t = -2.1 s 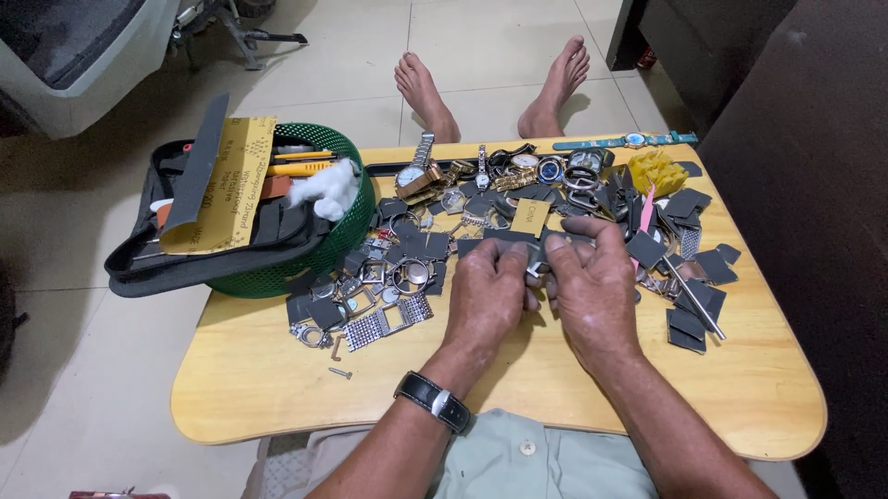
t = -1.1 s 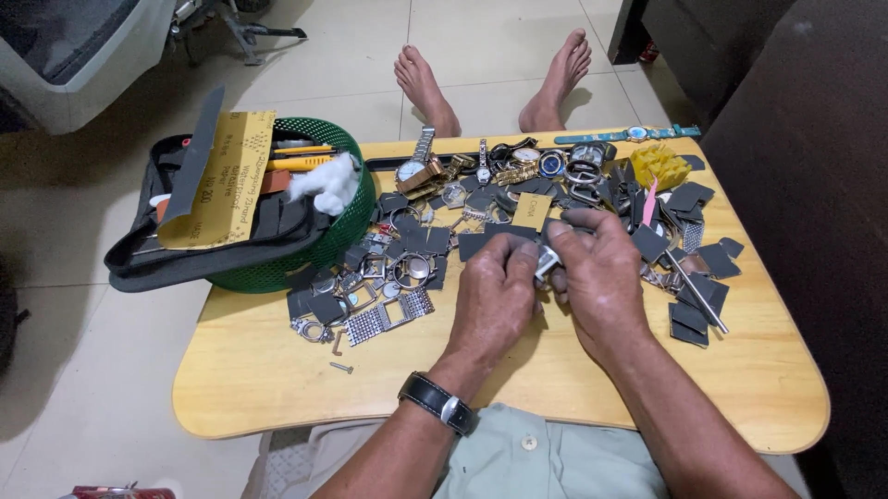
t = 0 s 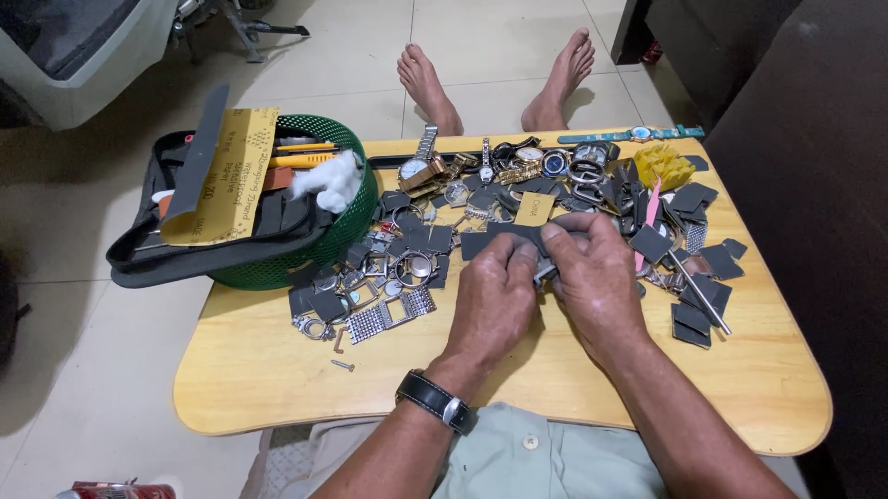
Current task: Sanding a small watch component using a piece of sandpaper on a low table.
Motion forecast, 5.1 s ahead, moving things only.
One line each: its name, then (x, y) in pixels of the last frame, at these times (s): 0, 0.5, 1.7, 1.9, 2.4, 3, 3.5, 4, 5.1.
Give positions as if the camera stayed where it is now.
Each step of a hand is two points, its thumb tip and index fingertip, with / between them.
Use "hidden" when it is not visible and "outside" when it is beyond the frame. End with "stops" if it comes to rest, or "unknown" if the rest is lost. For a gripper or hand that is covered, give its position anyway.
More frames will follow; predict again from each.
small silver watch case: (544, 270) (534, 249) (538, 250) (554, 260) (545, 256) (533, 247) (549, 254) stops
small folded dark sandpaper piece: (544, 248) (546, 245) (549, 250) (554, 237) (553, 242) (547, 240) (552, 230) (549, 242) (549, 239)
left hand: (519, 248)/(539, 255) (535, 251)/(523, 239) (538, 253)/(522, 234) (552, 263)/(543, 256) (534, 251)/(543, 262) (524, 241)/(535, 251) (542, 253)/(544, 256) (538, 251)/(544, 253) (534, 254)/(539, 255)

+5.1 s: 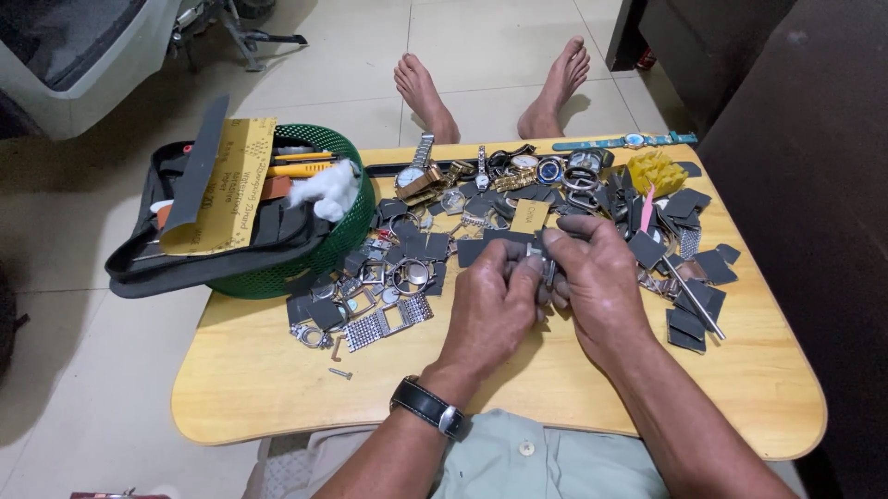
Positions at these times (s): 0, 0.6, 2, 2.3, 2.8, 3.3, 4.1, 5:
small silver watch case: (542, 266) (550, 259) (534, 255) (539, 260) (537, 275) (547, 279) (547, 278) (522, 248)
small folded dark sandpaper piece: (544, 247) (556, 233) (545, 243) (546, 239) (537, 255) (542, 258) (542, 255) (533, 258)
left hand: (529, 262)/(534, 263) (541, 254)/(550, 260) (528, 251)/(523, 257) (528, 254)/(534, 264) (523, 256)/(535, 276) (531, 264)/(544, 284) (533, 262)/(546, 284) (517, 249)/(525, 261)
right hand: (550, 233)/(562, 218) (566, 228)/(561, 219) (557, 236)/(567, 216) (561, 235)/(570, 220) (542, 244)/(553, 225) (542, 244)/(550, 227) (545, 243)/(542, 229) (538, 248)/(544, 233)

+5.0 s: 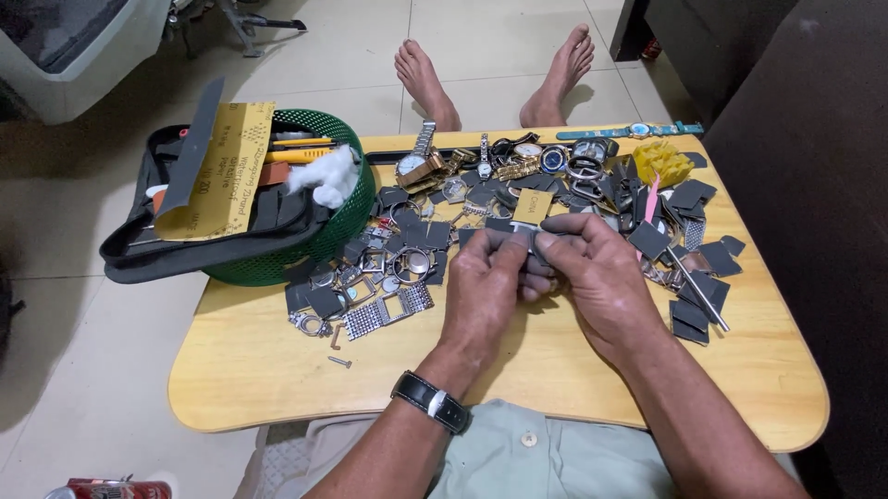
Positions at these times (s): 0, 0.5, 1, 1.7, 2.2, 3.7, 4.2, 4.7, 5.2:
small silver watch case: (524, 237) (525, 247) (524, 247) (521, 261) (540, 263) (525, 259) (534, 264) (532, 264) (546, 264)
left hand: (520, 238)/(527, 250) (520, 234)/(522, 240) (505, 238)/(504, 229) (505, 242)/(515, 248) (517, 244)/(532, 253) (508, 237)/(522, 249) (518, 243)/(534, 254) (516, 244)/(532, 255) (524, 245)/(541, 252)
right hand: (541, 236)/(547, 222) (540, 239)/(543, 227) (538, 239)/(553, 217) (534, 244)/(549, 219) (552, 229)/(561, 217) (541, 237)/(526, 232) (544, 235)/(548, 223) (541, 232)/(550, 220) (548, 224)/(553, 216)

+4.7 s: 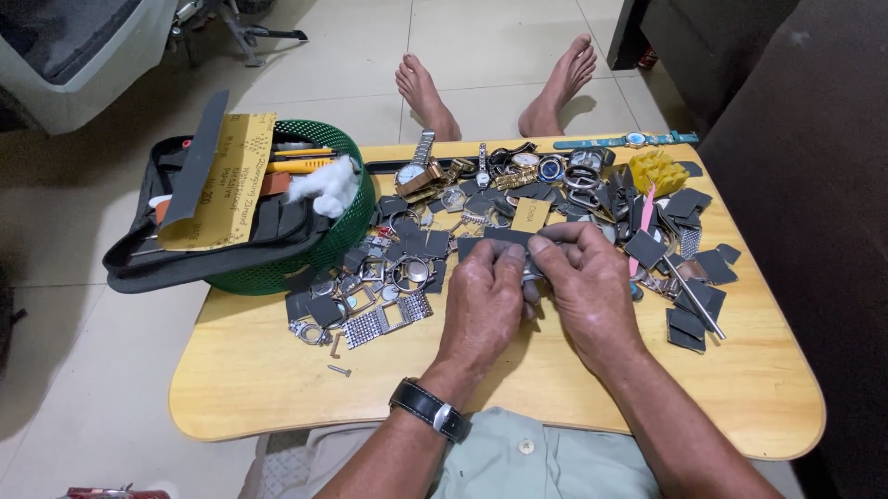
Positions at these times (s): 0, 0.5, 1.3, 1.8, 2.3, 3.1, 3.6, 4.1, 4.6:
small silver watch case: (531, 272) (545, 272) (555, 266) (548, 266) (537, 263) (533, 248) (538, 260) (528, 261) (533, 269)
small folded dark sandpaper piece: (533, 256) (543, 247) (553, 240) (548, 248) (546, 256) (542, 249) (545, 246) (536, 260) (536, 255)
left hand: (516, 252)/(532, 263) (523, 253)/(540, 260) (546, 259)/(546, 257) (547, 269)/(546, 261) (533, 257)/(534, 254) (536, 251)/(531, 259) (535, 260)/(535, 259) (517, 254)/(526, 261) (517, 257)/(527, 265)
right hand: (541, 240)/(549, 228) (547, 232)/(553, 224) (566, 227)/(569, 230) (552, 232)/(562, 224) (548, 239)/(557, 226) (551, 234)/(563, 226) (551, 232)/(561, 223) (539, 242)/(553, 228) (540, 233)/(546, 224)

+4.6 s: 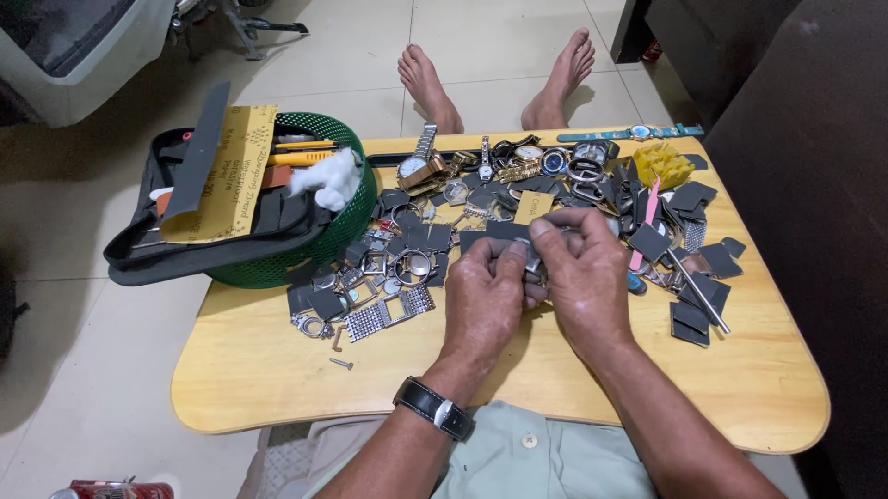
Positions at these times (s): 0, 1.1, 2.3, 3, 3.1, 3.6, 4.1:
small folded dark sandpaper piece: (534, 248) (534, 244) (536, 248) (550, 236) (546, 247) (551, 240) (540, 251)
left hand: (515, 250)/(525, 258) (527, 257)/(534, 253) (523, 255)/(510, 229) (546, 264)/(542, 265) (536, 256)/(535, 258) (542, 260)/(541, 265) (524, 246)/(527, 257)
right hand: (538, 226)/(544, 217) (537, 226)/(537, 222) (539, 235)/(549, 215) (559, 223)/(564, 214) (552, 226)/(559, 213) (559, 226)/(563, 214) (542, 239)/(549, 222)

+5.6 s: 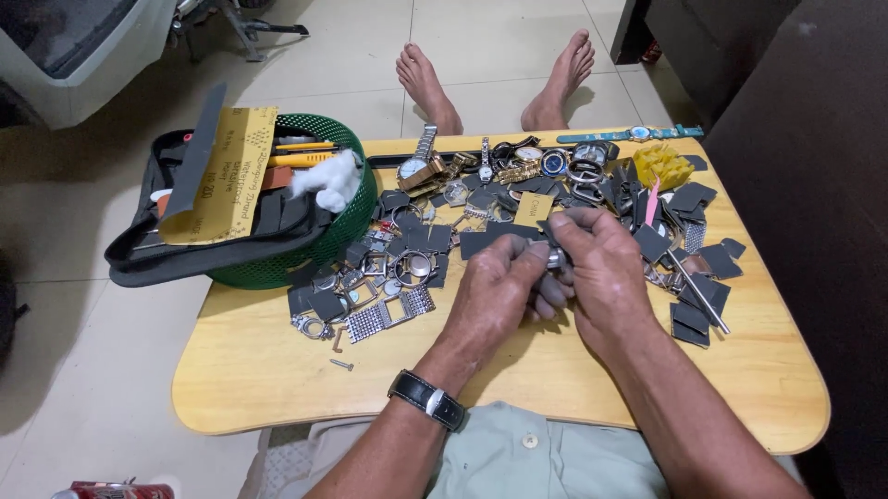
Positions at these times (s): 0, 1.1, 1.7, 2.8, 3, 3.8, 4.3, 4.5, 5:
small silver watch case: (551, 258) (538, 257) (536, 260) (518, 257) (517, 269) (532, 263) (531, 264) (543, 270) (528, 263)
small folded dark sandpaper piece: (551, 233) (541, 244) (539, 250) (536, 251) (528, 258) (535, 252) (531, 252) (534, 249) (532, 257)
left hand: (541, 247)/(548, 266) (531, 243)/(540, 262) (529, 243)/(537, 261) (532, 264)/(531, 271) (536, 284)/(533, 287) (536, 274)/(538, 275) (534, 273)/(536, 290) (533, 277)/(539, 284) (517, 267)/(528, 275)
right hand: (555, 219)/(558, 213) (543, 229)/(552, 213) (536, 233)/(544, 223) (543, 237)/(547, 226) (530, 248)/(530, 237) (538, 238)/(540, 233) (530, 239)/(537, 234) (536, 232)/(541, 228) (533, 241)/(542, 241)

